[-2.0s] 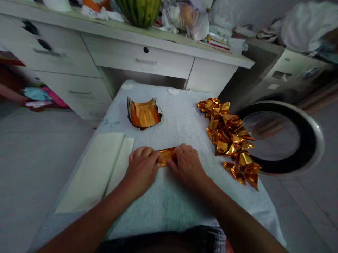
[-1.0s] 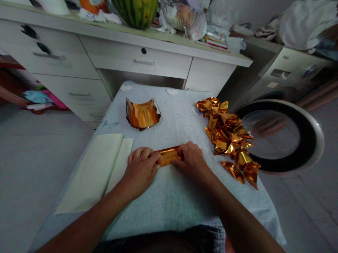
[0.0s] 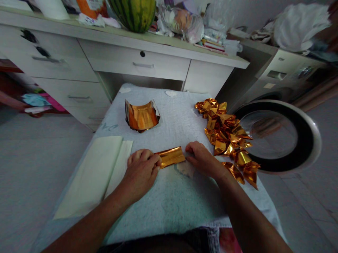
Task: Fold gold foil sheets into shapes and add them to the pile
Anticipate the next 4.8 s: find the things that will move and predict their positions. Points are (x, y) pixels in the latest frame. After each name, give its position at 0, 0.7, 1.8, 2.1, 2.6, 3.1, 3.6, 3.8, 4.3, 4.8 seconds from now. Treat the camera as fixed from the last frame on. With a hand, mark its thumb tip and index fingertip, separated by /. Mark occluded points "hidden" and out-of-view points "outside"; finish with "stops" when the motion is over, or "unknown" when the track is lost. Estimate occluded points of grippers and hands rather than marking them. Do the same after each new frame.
gold foil sheet with white backing: (170, 157) (168, 158) (167, 151) (167, 159) (170, 148) (169, 147) (168, 146) (169, 149) (169, 156) (172, 160)
left hand: (155, 166)/(159, 167) (159, 164)/(157, 150) (160, 153)/(160, 152) (159, 151)/(157, 147) (154, 154)/(153, 151) (169, 161)/(169, 149) (159, 150)/(160, 153) (159, 150)/(160, 151) (157, 155)/(159, 151) (159, 160)/(167, 159)
right hand: (190, 157)/(188, 154) (176, 162)/(175, 150) (180, 150)/(185, 156) (181, 151)/(185, 156) (183, 145)/(186, 150) (175, 158)/(169, 151) (180, 149)/(182, 150) (181, 148)/(181, 143) (179, 150)/(184, 144) (179, 153)/(183, 148)

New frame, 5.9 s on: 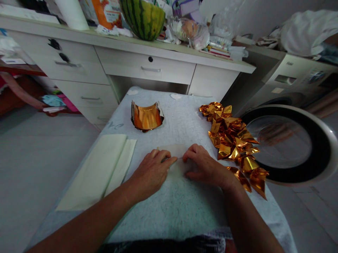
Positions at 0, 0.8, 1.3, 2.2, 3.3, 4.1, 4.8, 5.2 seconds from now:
gold foil sheet with white backing: (175, 159) (175, 158) (172, 159) (168, 157) (169, 157) (169, 157) (170, 156) (170, 155)
left hand: (166, 169)/(179, 160) (173, 173)/(176, 163) (163, 171)/(166, 162) (162, 160)/(163, 149) (160, 160)/(160, 152) (160, 159)/(159, 152) (163, 159)/(167, 159) (164, 169)/(171, 164)
right hand: (189, 174)/(184, 164) (181, 176)/(182, 165) (179, 162)/(179, 167) (177, 157)/(179, 160) (176, 158)/(178, 160) (176, 157)/(178, 159) stops

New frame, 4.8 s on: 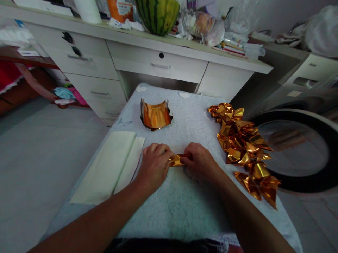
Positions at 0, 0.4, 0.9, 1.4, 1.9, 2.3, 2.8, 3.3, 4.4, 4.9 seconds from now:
left hand: (170, 159)/(174, 159) (171, 169)/(178, 164) (178, 178)/(181, 163) (175, 179)/(179, 164) (169, 183)/(169, 167) (169, 185)/(170, 168) (168, 184)/(168, 170) (171, 178)/(178, 165) (178, 166)/(182, 166) (183, 165)/(185, 163)
right hand: (183, 158)/(186, 160) (183, 158)/(186, 158) (192, 157)/(193, 154) (186, 159)/(183, 161) (172, 162)/(182, 158) (176, 161)/(184, 157) (190, 160)/(196, 152) (197, 161)/(201, 155) (193, 163)/(193, 155) (195, 158)/(195, 157)

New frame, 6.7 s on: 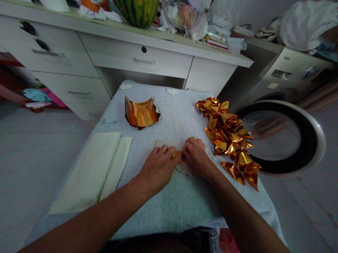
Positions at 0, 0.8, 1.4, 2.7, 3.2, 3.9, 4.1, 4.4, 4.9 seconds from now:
right hand: (185, 150)/(184, 155) (185, 151)/(183, 155) (186, 156)/(184, 153) (185, 154)/(184, 156) (185, 158)/(184, 159) (184, 163)/(185, 166) (185, 166)/(185, 169) (184, 170)/(185, 172) (188, 163)/(187, 164)

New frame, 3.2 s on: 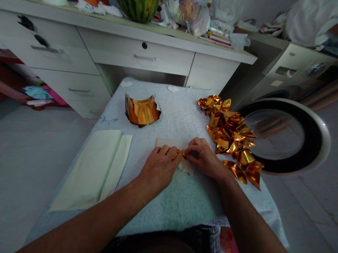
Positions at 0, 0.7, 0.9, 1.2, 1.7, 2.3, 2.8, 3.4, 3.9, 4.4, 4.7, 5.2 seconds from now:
left hand: (173, 160)/(180, 154) (173, 161)/(181, 154) (174, 160)/(180, 155) (176, 160)/(180, 157) (180, 159)/(179, 159) (180, 159)/(180, 161) (180, 157)/(178, 161) (180, 158)/(178, 161) (179, 156)/(177, 161) (179, 155)/(179, 159) (178, 156)/(179, 159) (180, 161)/(180, 161)
right hand: (186, 156)/(185, 158) (185, 162)/(186, 165) (186, 165)/(186, 167) (185, 168)/(186, 170) (189, 161)/(188, 163) (186, 166)/(187, 170) (188, 164)/(188, 169) (187, 159)/(190, 161) (186, 157)/(188, 160) (188, 156)/(188, 158) (190, 151)/(190, 154) (192, 144)/(192, 146)

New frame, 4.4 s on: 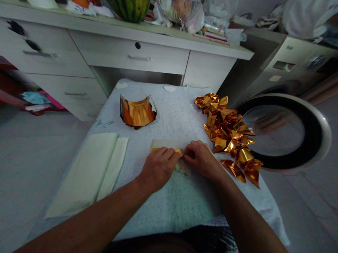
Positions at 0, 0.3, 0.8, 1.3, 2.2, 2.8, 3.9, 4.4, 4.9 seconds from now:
tiny foil scrap: hidden hidden hidden (189, 142) (179, 123) stops
left hand: (176, 156)/(176, 159) (175, 157)/(176, 159) (177, 161)/(178, 162) (178, 168)/(178, 169) (165, 160)/(169, 161) (165, 159)/(170, 161) (164, 154)/(168, 155) (165, 155)/(166, 158) (164, 153)/(165, 157)
right hand: (186, 156)/(186, 158) (187, 151)/(188, 154) (189, 144)/(189, 146) (191, 137)/(190, 137) (186, 149)/(176, 143) (187, 140)/(184, 126) (173, 158)/(173, 161) (174, 155)/(175, 159) (173, 155)/(175, 158)

